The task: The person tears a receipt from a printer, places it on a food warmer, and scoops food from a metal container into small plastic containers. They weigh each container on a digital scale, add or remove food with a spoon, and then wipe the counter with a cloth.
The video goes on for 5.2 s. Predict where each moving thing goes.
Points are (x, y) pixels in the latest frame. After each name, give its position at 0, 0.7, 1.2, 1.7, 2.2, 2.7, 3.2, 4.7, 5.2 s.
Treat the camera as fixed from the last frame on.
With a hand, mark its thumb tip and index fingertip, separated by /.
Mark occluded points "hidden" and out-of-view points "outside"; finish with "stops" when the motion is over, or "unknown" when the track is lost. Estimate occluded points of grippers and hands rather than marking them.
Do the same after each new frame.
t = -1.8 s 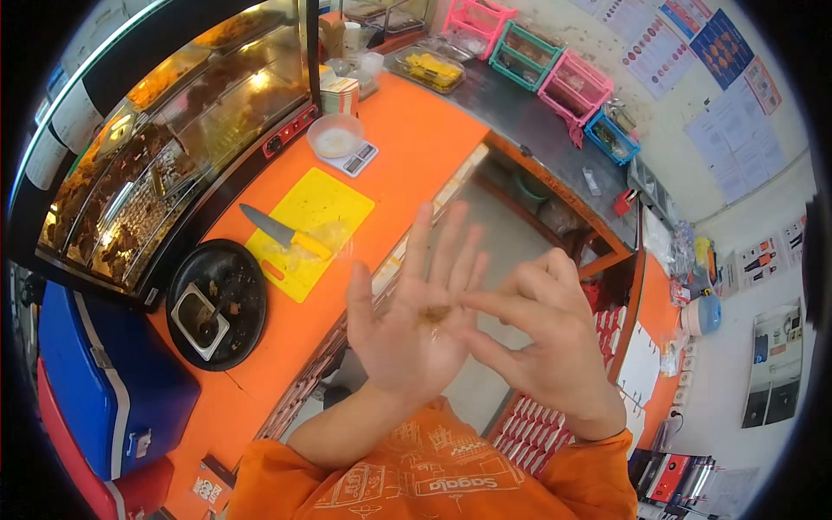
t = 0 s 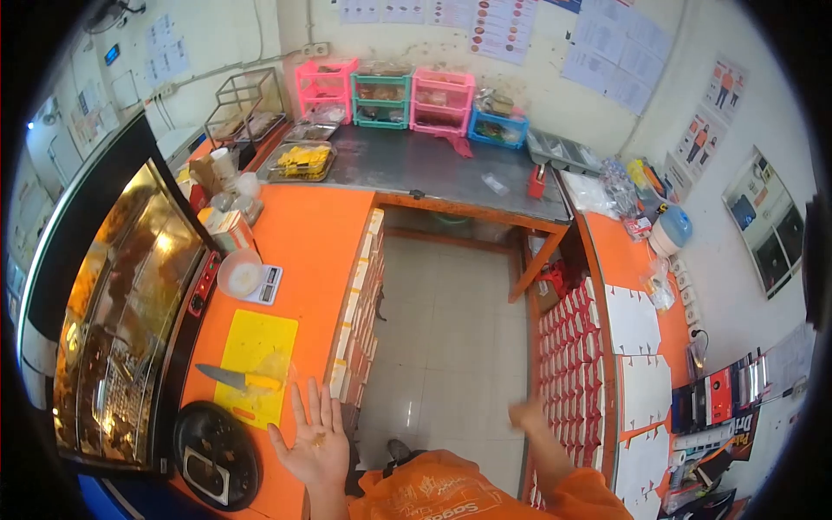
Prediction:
pink cloth: (459, 144) (459, 144) (459, 144) (445, 151) (416, 162) stops
round translucent plastic bowl: (242, 274) (242, 274) (242, 274) (242, 274) (242, 274) (242, 274) (264, 245) (286, 207) (286, 207)
left hand: (268, 422)/(294, 385) (300, 279)/(318, 262) (357, 181)/(372, 179) (385, 132)/(390, 137) (397, 138)/(394, 148) (441, 381)/(452, 390) (374, 351)/(391, 355) (252, 285)/(240, 292) (307, 315)/(297, 321)
right hand: (497, 413)/(507, 404) (442, 328)/(446, 325) (462, 173)/(466, 171) (442, 136)/(445, 137) (412, 137)/(414, 144) (300, 236)/(300, 237) (284, 244)/(292, 244) (246, 186)/(246, 172) (252, 190)/(245, 176)

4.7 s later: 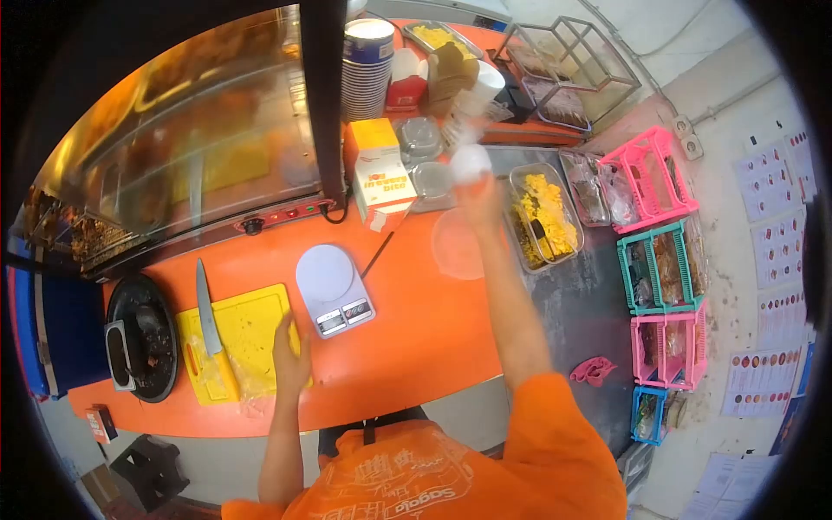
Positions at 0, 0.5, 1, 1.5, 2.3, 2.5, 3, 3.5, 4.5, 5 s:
stack of small plastic containers: (471, 165) (467, 180) (478, 210) stops
small clear plastic container: hidden hidden hidden (523, 260) (424, 364) (422, 366) (391, 430) (394, 463) (388, 477) (390, 473)
small clear plastic lid: hidden hidden hidden (524, 257) (427, 361) (424, 364) (411, 411) (397, 459) (391, 471) (394, 468)
left hand: (304, 336)/(287, 316) (318, 421)/(306, 407) (336, 378)/(326, 358) (360, 371)/(348, 346) (428, 380)/(422, 351) (428, 383)/(419, 357) (398, 440)/(388, 421) (402, 481)/(399, 440) (392, 492)/(392, 459) (395, 491)/(393, 451)
right hand: (460, 188)/(483, 169) (462, 191)/(478, 160) (477, 217)/(494, 183) (515, 264)/(519, 255) (443, 356)/(428, 345) (439, 358)/(427, 346) (406, 419)/(393, 414) (399, 462)/(397, 439) (410, 466)/(393, 450) (409, 469)/(397, 442)

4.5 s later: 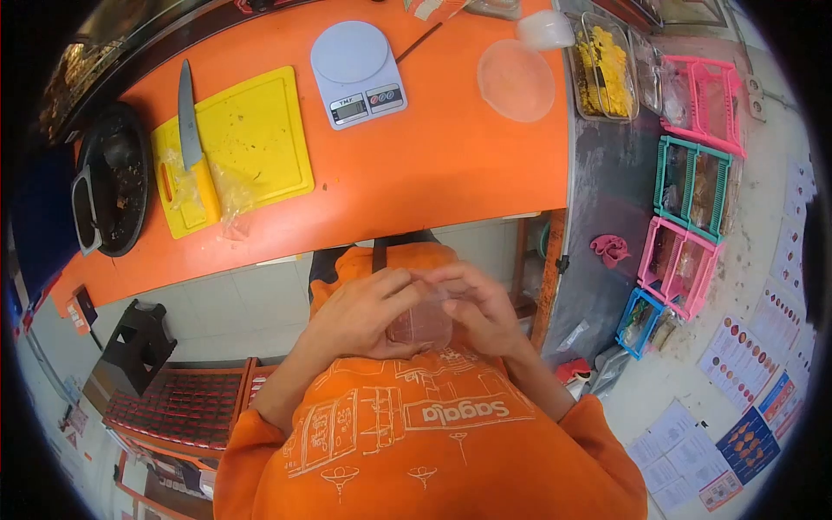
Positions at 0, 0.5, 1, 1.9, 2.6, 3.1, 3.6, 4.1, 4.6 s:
small clear plastic container: (419, 320) (427, 312) (417, 303) (422, 292) (409, 244) (414, 209) (416, 198) (347, 144) (351, 44)
small clear plastic lid: (424, 309) (435, 304) (428, 295) (434, 287) (424, 241) (428, 202) (431, 194) (468, 137) (462, 123)
left hand: (420, 343)/(429, 291) (429, 341)/(438, 277) (430, 324)/(418, 258) (443, 312)/(431, 260) (422, 262)/(421, 219) (427, 221)/(413, 168) (407, 207)/(408, 164) (330, 134)/(337, 117) (333, 31)/(337, 21)
right hand: (451, 305)/(431, 277) (454, 308)/(444, 263) (453, 318)/(440, 279) (458, 296)/(447, 271) (452, 241)/(454, 217) (447, 204)/(453, 172) (440, 196)/(450, 171) (486, 138)/(484, 135) (482, 160)/(493, 152)

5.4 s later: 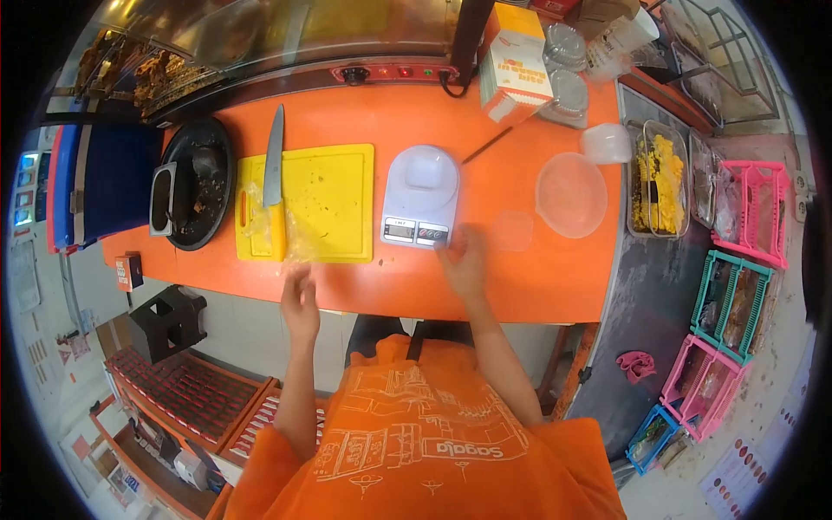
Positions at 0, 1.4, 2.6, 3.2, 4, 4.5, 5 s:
rectangular metal food container: (165, 199) (165, 199) (164, 201) (174, 206) (315, 214) (312, 224) (323, 223)
dark long-handled spoon: hidden (173, 216) (162, 217) (168, 251) (322, 273) (322, 327) (367, 285)
left hand: (312, 283)/(310, 273) (257, 354)/(269, 355) (143, 232)/(147, 217) (144, 253)/(148, 228) (268, 270)/(270, 232) (262, 284)/(267, 242) (289, 283)/(284, 245)
right hand: (443, 243)/(463, 230) (445, 234)/(453, 233) (145, 223)/(147, 218) (146, 261)/(143, 254) (306, 300)/(301, 291) (296, 329)/(283, 322) (341, 286)/(338, 280)

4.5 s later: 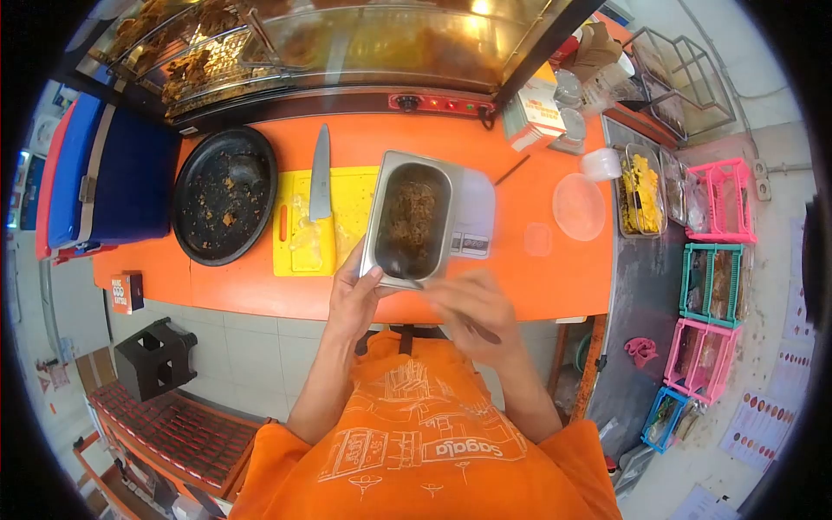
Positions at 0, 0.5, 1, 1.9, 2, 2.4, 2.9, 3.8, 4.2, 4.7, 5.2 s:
rectangular metal food container: (412, 220) (416, 222) (433, 233) (426, 227) (428, 229) (415, 220) (383, 227) (389, 231) (389, 249) (395, 237) (411, 235)
dark long-handled spoon: (445, 304) (458, 275) (474, 263) (484, 248) (481, 250) (505, 228) (506, 208) (471, 237) (420, 264) (462, 251) (425, 244)
left hand: (381, 267)/(377, 231) (401, 270)/(389, 236) (412, 277)/(402, 244) (405, 269)/(396, 238) (407, 270)/(398, 239) (397, 261)/(389, 233) (367, 268)/(355, 246) (371, 275)/(362, 248) (373, 291)/(365, 267) (375, 277)/(367, 249) (394, 283)/(384, 252)
right hand: (443, 297)/(435, 289) (453, 269)/(445, 266) (473, 257)/(467, 254) (502, 249)/(497, 246) (496, 250)/(491, 247) (533, 235)/(522, 230) (501, 212)/(500, 205) (475, 239)/(471, 233) (417, 261)/(415, 263) (476, 247)/(465, 248) (422, 249)/(421, 242)

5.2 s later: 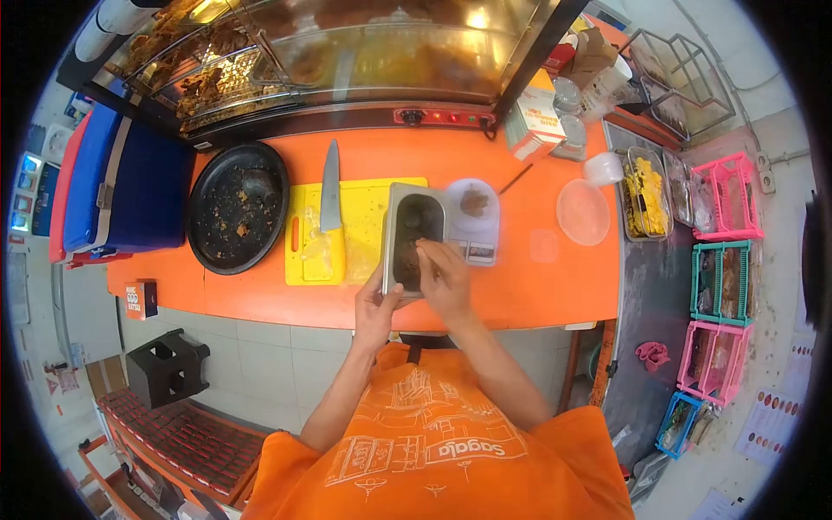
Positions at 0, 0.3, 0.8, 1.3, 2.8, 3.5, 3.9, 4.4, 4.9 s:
small clear plastic container: (473, 203) (473, 203) (473, 203) (473, 203) (473, 203) (473, 203) (480, 204) (560, 283) (562, 282)
rectangular metal food container: (415, 240) (410, 238) (413, 228) (388, 233) (429, 226) (423, 233) (393, 242) (388, 239) (395, 230)
dark long-handled spoon: (429, 250) (456, 245) (517, 223) (508, 222) (530, 222) (446, 255) (403, 277) (396, 274) (404, 266)
left hand: (399, 286)/(390, 258) (396, 280)/(386, 254) (397, 266)/(386, 241) (373, 273)/(363, 253) (414, 263)/(406, 238) (407, 269)/(397, 245) (375, 283)/(372, 265) (371, 278)/(369, 262) (379, 267)/(374, 248)
right hand: (425, 253)/(424, 246) (465, 240)/(454, 241) (527, 226)/(522, 223) (502, 227)/(502, 222) (541, 225)/(531, 222) (456, 262)/(456, 248) (483, 225)/(489, 174) (551, 289)/(567, 275) (608, 169)/(613, 172)

